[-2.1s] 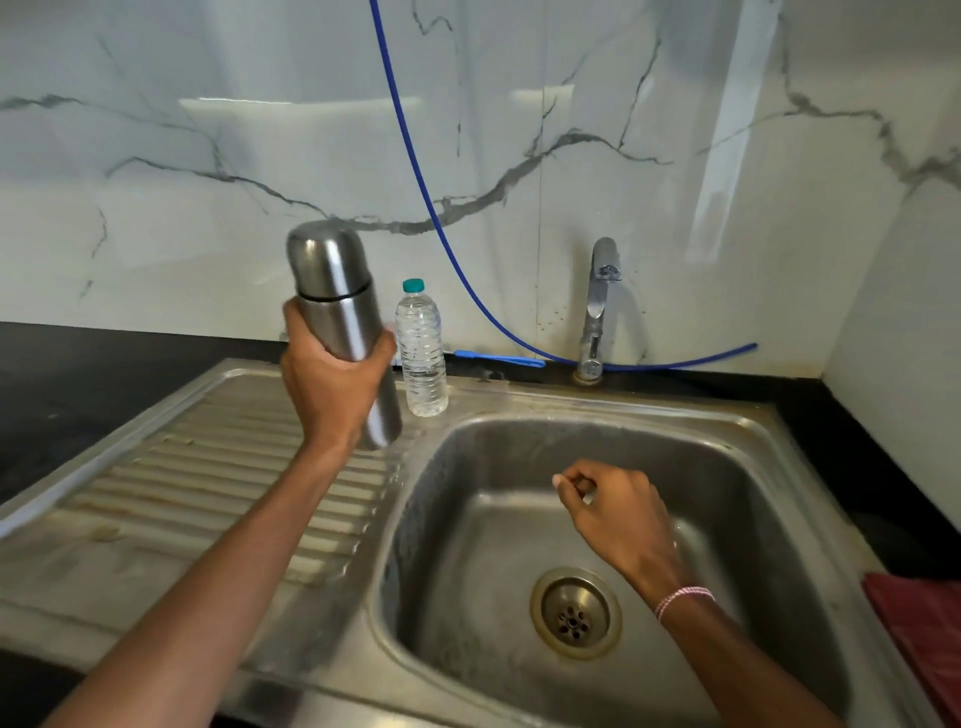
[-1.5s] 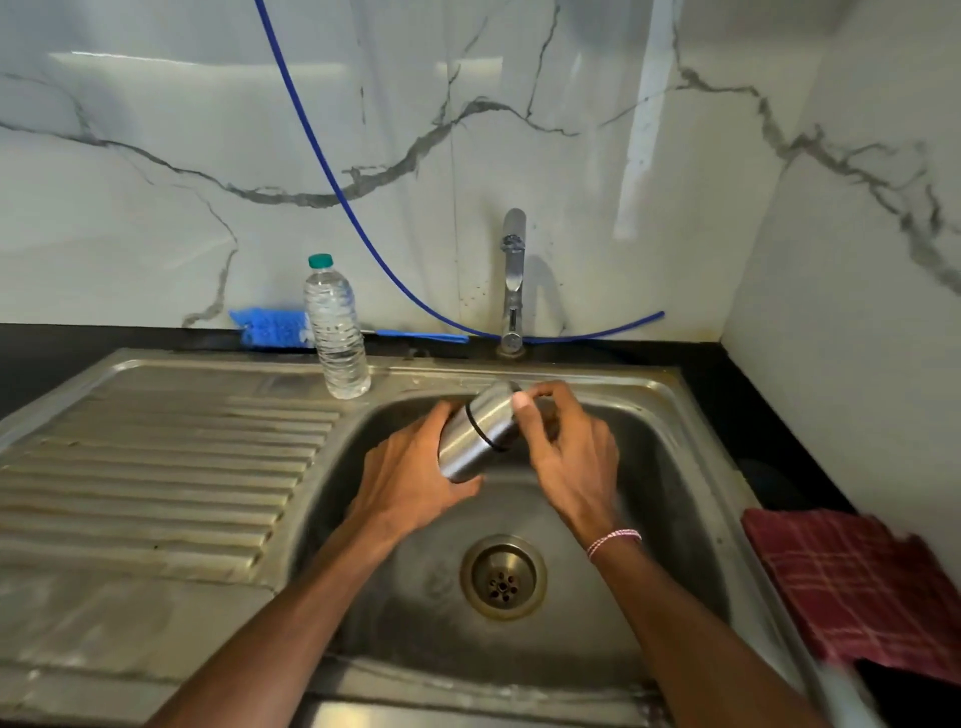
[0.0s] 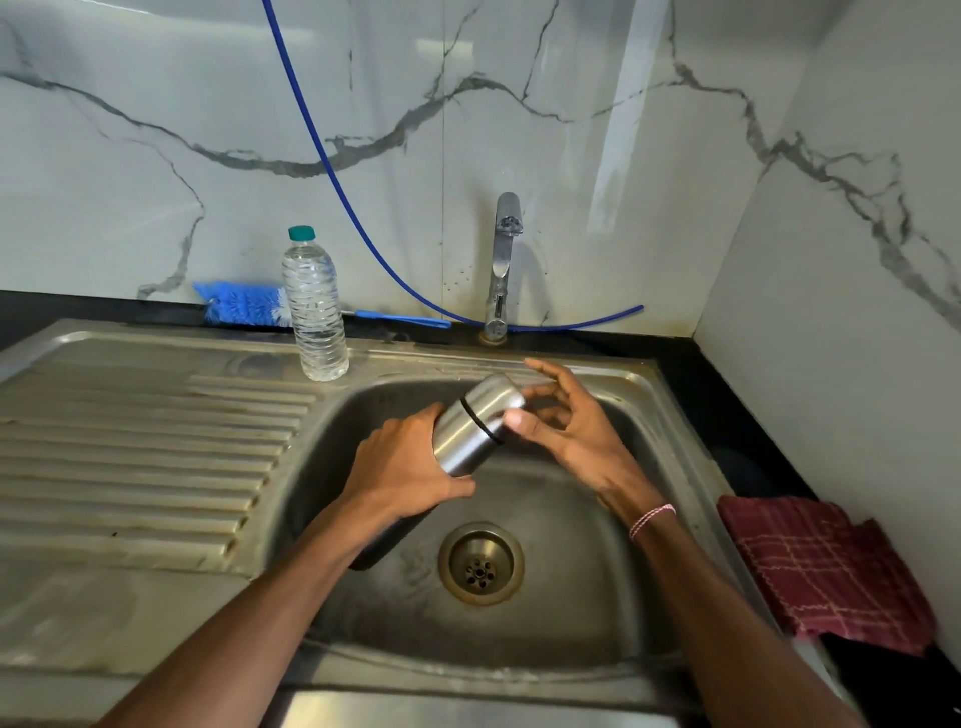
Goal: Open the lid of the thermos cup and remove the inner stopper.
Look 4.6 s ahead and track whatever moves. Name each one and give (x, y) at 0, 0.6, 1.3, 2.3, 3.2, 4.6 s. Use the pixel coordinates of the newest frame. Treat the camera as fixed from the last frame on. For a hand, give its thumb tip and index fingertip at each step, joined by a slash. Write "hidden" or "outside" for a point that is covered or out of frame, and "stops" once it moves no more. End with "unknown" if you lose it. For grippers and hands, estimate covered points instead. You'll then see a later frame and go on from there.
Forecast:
steel thermos body: (416, 489) (406, 476) (416, 483) (461, 455) (464, 466) (473, 482)
steel cup-shaped thermos lid: (494, 405) (514, 427) (518, 420) (449, 327) (342, 324) (188, 431)
left hand: (478, 488)/(454, 421) (479, 495)/(459, 425) (489, 491)/(469, 419) (460, 403)/(465, 380) (341, 328)/(320, 309) (456, 353)/(451, 323)
right hand: (503, 416)/(518, 368) (502, 418)/(514, 383) (496, 412)/(522, 369) (476, 420)/(471, 408) (433, 489)/(464, 424) (447, 502)/(445, 430)

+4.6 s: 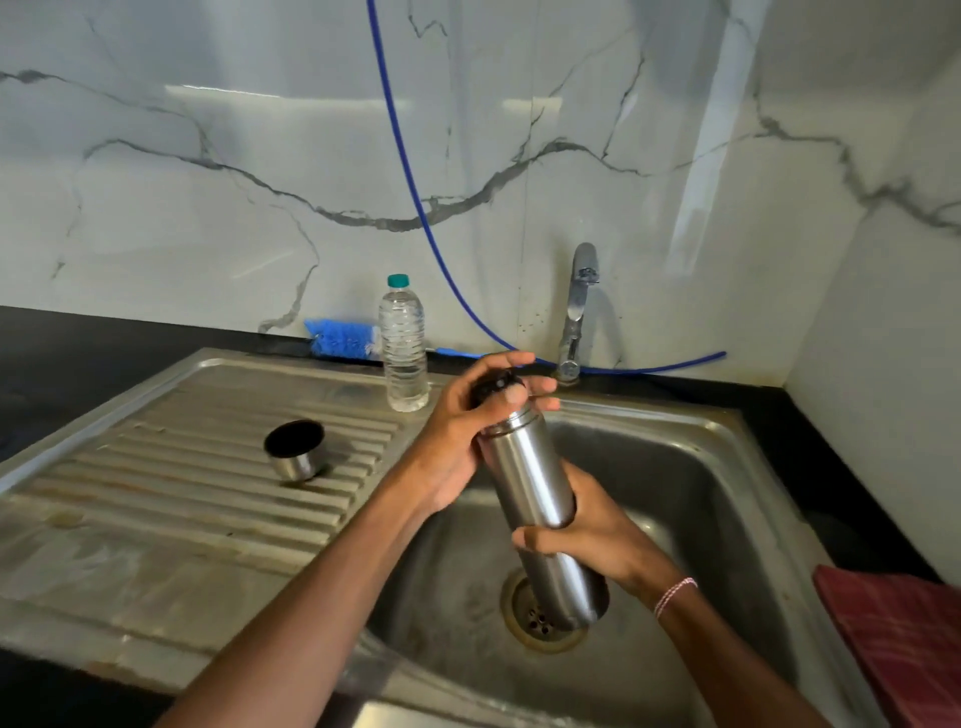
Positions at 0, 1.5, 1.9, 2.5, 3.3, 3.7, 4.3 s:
steel thermos body: (542, 519) (561, 525) (559, 520) (560, 503) (541, 515) stops
black thermos stopper: (497, 390) (482, 416) (494, 404) (455, 388) (284, 383) (354, 411) (350, 424)
left hand: (533, 394)/(527, 365) (533, 411)/(510, 394) (520, 402)/(510, 388) (492, 385)/(448, 377) (317, 392)/(277, 357) (375, 427)/(349, 384) (377, 442)/(348, 397)
right hand: (516, 537)/(517, 466) (521, 540)/(540, 481) (520, 534)/(541, 475) (525, 523)/(555, 461) (504, 542)/(530, 478) stops

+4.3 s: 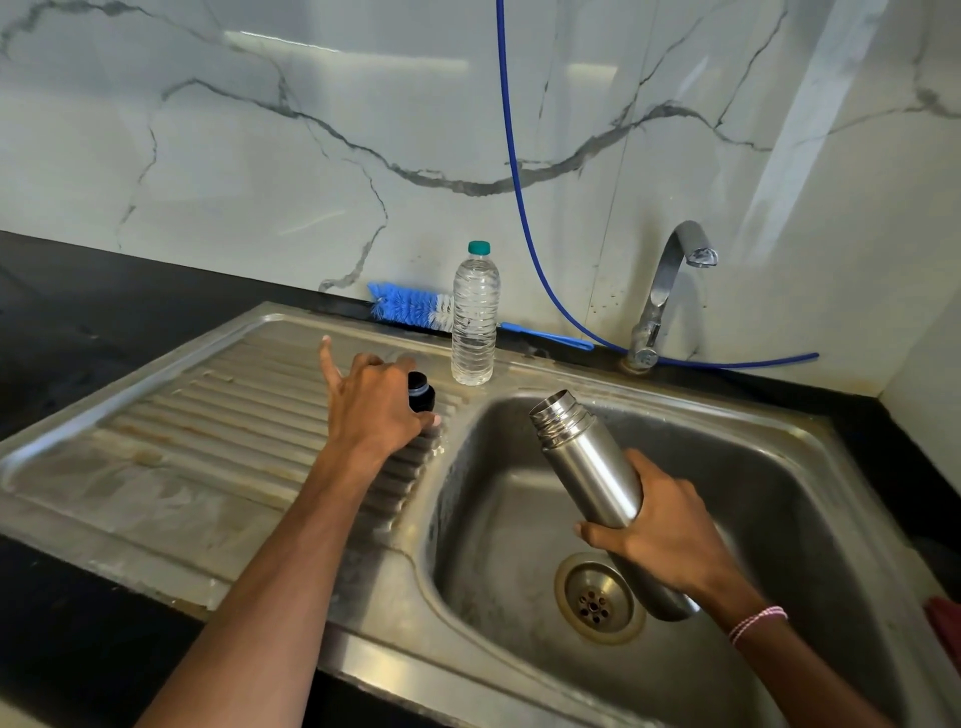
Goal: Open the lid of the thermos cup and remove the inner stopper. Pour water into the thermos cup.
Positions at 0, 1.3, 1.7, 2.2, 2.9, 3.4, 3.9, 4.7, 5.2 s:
steel thermos body: (616, 507) (565, 459) (567, 461) (562, 462) (591, 488) (596, 478) stops
left hand: (445, 414)/(417, 365) (619, 441)/(564, 416) (615, 443)/(565, 416) (611, 447)/(566, 420) (643, 483)/(603, 439) (644, 476)/(607, 422) (632, 471)/(601, 415) stops
right hand: (575, 533)/(603, 467) (664, 424)/(669, 392) (645, 392)/(658, 322) (670, 387)/(641, 326) (650, 475)/(648, 447) (644, 465)/(646, 442) (643, 456)/(647, 440) (661, 448)/(670, 417) (661, 448)/(669, 420)

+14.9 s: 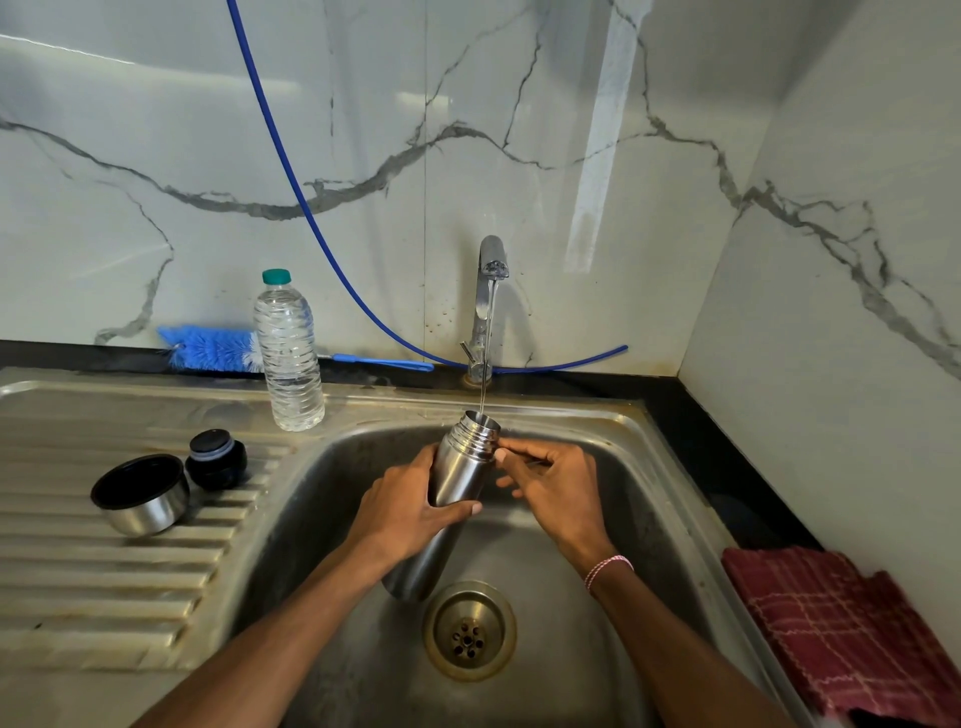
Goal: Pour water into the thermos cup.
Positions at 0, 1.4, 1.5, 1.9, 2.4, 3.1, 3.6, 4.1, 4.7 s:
steel thermos body: (441, 507) (442, 508) (441, 509) (441, 508) (441, 509) (443, 510) (439, 505) (349, 513) (327, 477)
left hand: (481, 499)/(445, 441) (481, 500)/(447, 441) (480, 501)/(446, 442) (480, 500)/(445, 441) (481, 499)/(446, 442) (480, 500)/(447, 441) (481, 498)/(447, 443) (396, 497)/(356, 445) (369, 443)/(308, 412)
right hand: (503, 458)/(502, 439) (503, 459)/(501, 440) (503, 459)/(501, 442) (501, 459)/(502, 440) (502, 459)/(502, 441) (501, 459)/(501, 440) (498, 456)/(498, 429) (448, 489)/(441, 468) (390, 401)/(397, 357)

